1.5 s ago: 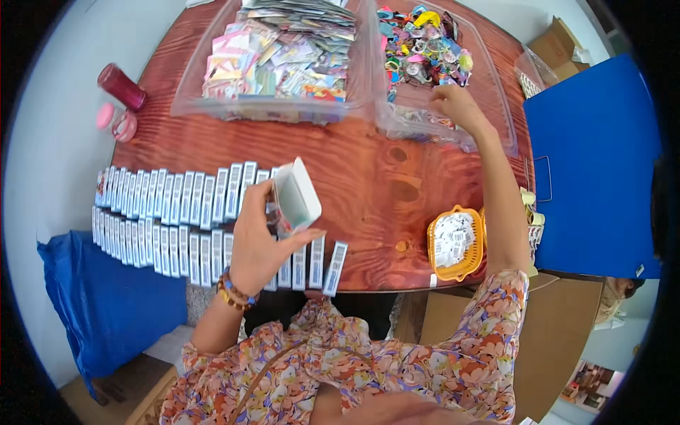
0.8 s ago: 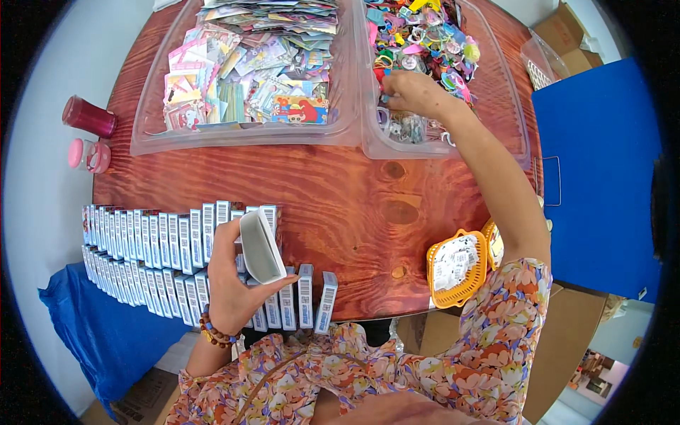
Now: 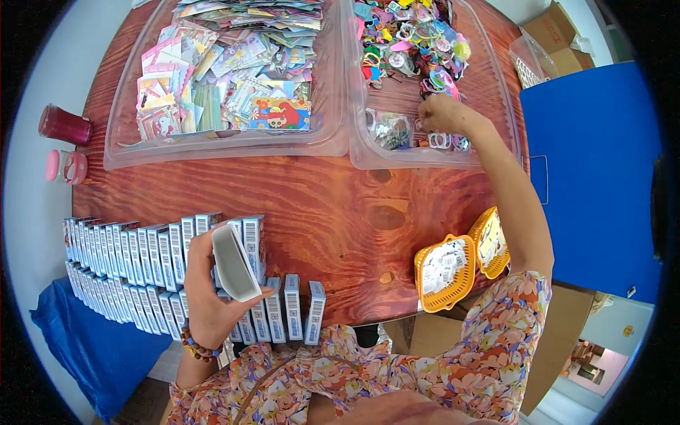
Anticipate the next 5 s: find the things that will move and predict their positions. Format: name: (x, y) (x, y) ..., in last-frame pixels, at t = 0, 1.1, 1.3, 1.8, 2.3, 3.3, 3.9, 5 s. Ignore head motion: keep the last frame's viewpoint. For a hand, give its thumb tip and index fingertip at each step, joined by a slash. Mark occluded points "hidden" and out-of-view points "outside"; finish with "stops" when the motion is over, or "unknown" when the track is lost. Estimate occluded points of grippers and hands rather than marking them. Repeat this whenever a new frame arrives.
small blue cartoon-printed box: (236, 262) (346, 288) (343, 290) (343, 292) (353, 285) (386, 306) (392, 303) (400, 299)
left hand: (275, 294)/(224, 230) (348, 307)/(313, 280) (344, 310)/(309, 284) (348, 312)/(317, 288) (363, 301)/(325, 277) (383, 325)/(371, 293) (387, 324)/(379, 292) (390, 319)/(385, 284)
right hand: (426, 123)/(427, 120) (363, 315)/(363, 301) (363, 302)/(365, 293) (378, 306)/(378, 288) (358, 323)/(376, 317) (445, 247)/(445, 247) (457, 247)/(453, 246) (445, 236)/(448, 228)

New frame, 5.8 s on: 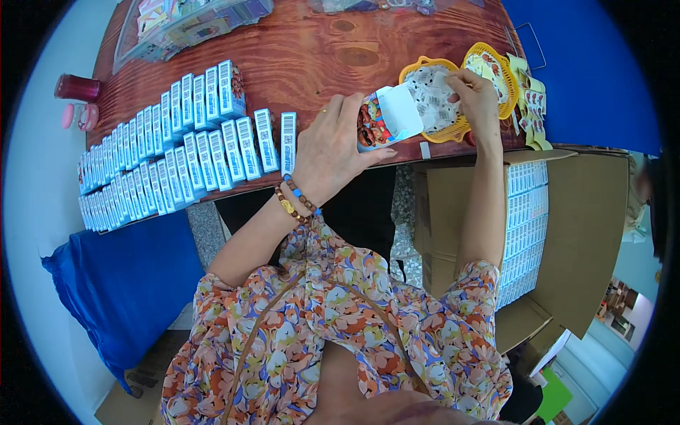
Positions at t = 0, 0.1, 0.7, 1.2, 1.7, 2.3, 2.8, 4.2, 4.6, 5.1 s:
small blue cartoon-printed box: (386, 118) (390, 118) (397, 117) (389, 115) (382, 119) (383, 113) (383, 99) (361, 160) (358, 162) (355, 166)
small white packet: (448, 82) (446, 83) (413, 103) hidden hidden hidden hidden hidden hidden hidden
left hand: (387, 154)/(363, 98) (389, 154)/(367, 99) (392, 145)/(375, 104) (393, 147)/(368, 99) (388, 151)/(362, 103) (388, 143)/(361, 95) (394, 130)/(355, 87) (355, 159)/(345, 124) (354, 158)/(336, 118) (352, 160)/(334, 120)
right hand: (447, 79)/(446, 82) (454, 79)/(450, 81) (419, 106)/(419, 99) (490, 53)/(488, 53) (497, 77)/(497, 81) (399, 99)/(402, 88) (401, 131)/(427, 105) (391, 132)/(379, 126) (385, 139)/(371, 126) (384, 146)/(369, 131)

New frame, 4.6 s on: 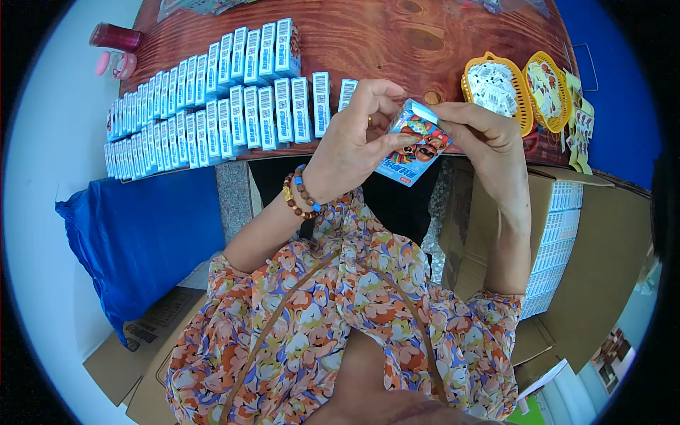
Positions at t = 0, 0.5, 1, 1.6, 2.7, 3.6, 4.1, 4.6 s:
small blue cartoon-printed box: (412, 145) (408, 148) (410, 154) (415, 149) (410, 131) (306, 41) stops
left hand: (412, 139)/(398, 94) (409, 141)/(395, 97) (413, 151)/(402, 99) (413, 141)/(413, 106) (406, 123)/(403, 99) (313, 32)/(293, 5) (204, 161)/(175, 151) (208, 155)/(181, 146)
right hand: (446, 126)/(434, 110) (444, 133)/(431, 114) (434, 130)/(429, 116) (443, 145)/(441, 120) (435, 122)/(429, 96) (358, 129)/(363, 93) (356, 120)/(360, 89) (341, 110)/(360, 82)

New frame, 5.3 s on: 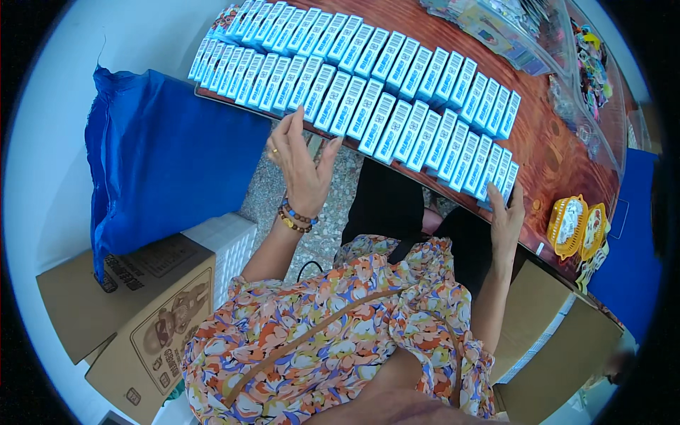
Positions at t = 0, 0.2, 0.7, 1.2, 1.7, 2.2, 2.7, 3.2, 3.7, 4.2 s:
row of blue barcoded boxes: (411, 133) (411, 133) (421, 140) (428, 149) (522, 219) (574, 346) (563, 321) (560, 302) stops
left hand: (339, 141)/(299, 109) (338, 141)/(300, 109) (347, 144)/(315, 112) (346, 156)/(323, 117) (408, 173)/(395, 119) (563, 344)/(582, 317) (562, 323)/(558, 310) (551, 312)/(547, 308) (555, 313)/(552, 311) (554, 318)/(551, 312)
right hand: (494, 186)/(498, 173) (496, 185)/(505, 174) (482, 184)/(491, 172) (474, 192)/(497, 176) (538, 273)/(577, 262) (561, 379)/(566, 375) (561, 341)/(563, 336) (567, 311)/(572, 306) (570, 308)/(571, 309) (573, 306)/(573, 307)

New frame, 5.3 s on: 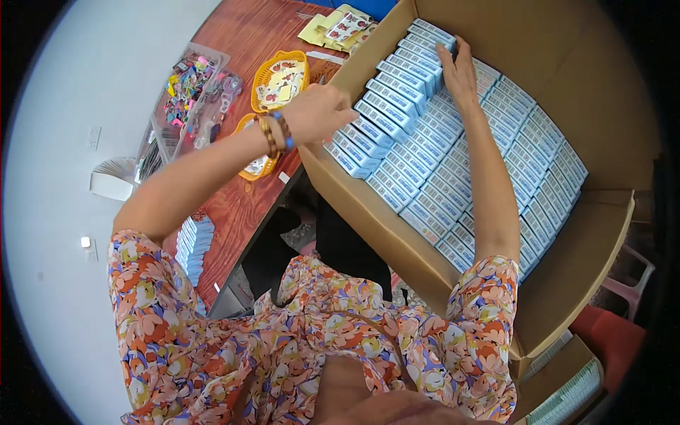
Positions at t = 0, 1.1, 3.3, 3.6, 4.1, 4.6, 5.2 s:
small blue cartoon-printed box: (191, 218) (191, 218) (191, 218) (191, 218) (199, 207) (192, 207) (175, 153)
row of blue barcoded boxes: (192, 246) (192, 246) (192, 246) (192, 246) (195, 238) (194, 240) (177, 199)
left hand: (356, 121)/(342, 121) (404, 82)/(402, 54) (204, 238)/(188, 236) (193, 269)/(181, 271) (198, 263)/(186, 264) (201, 261)/(192, 262) (177, 244)/(177, 234)
right hand: (438, 46)/(458, 37) (447, 67)/(475, 64) (457, 8)/(461, 3) (269, 139)/(262, 127) (221, 210)/(216, 191) (215, 204)/(214, 184) (188, 192)/(177, 147)

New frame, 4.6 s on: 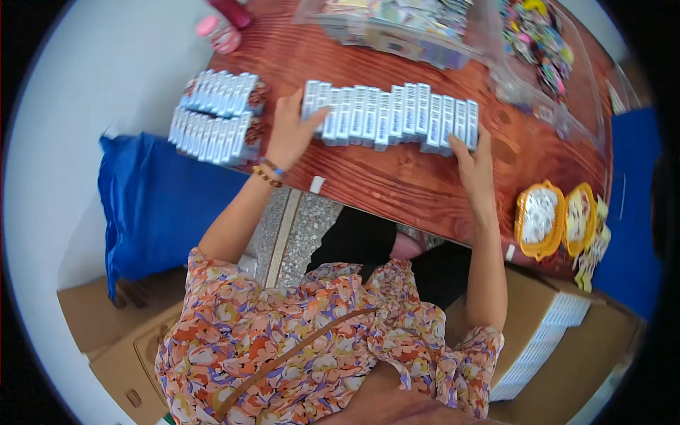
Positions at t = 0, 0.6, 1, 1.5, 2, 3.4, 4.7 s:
small blue cartoon-printed box: (471, 125) (558, 122) (583, 263) (569, 350) (569, 335) stops
row of blue barcoded boxes: (390, 116) (515, 132) (594, 350) (551, 350) (550, 344) (547, 358) (552, 350)
left hand: (324, 112)/(302, 89) (375, 87)/(372, 67) (585, 310)/(587, 297) (542, 355)/(528, 333) (530, 344)/(518, 337) (517, 317)/(530, 323) (504, 328)/(519, 340)
right hand: (453, 134)/(469, 117) (529, 164)/(569, 130) (593, 367)/(604, 354) (561, 353)/(563, 343) (557, 336)/(561, 325) (500, 365)/(510, 361) (512, 331)/(535, 328)

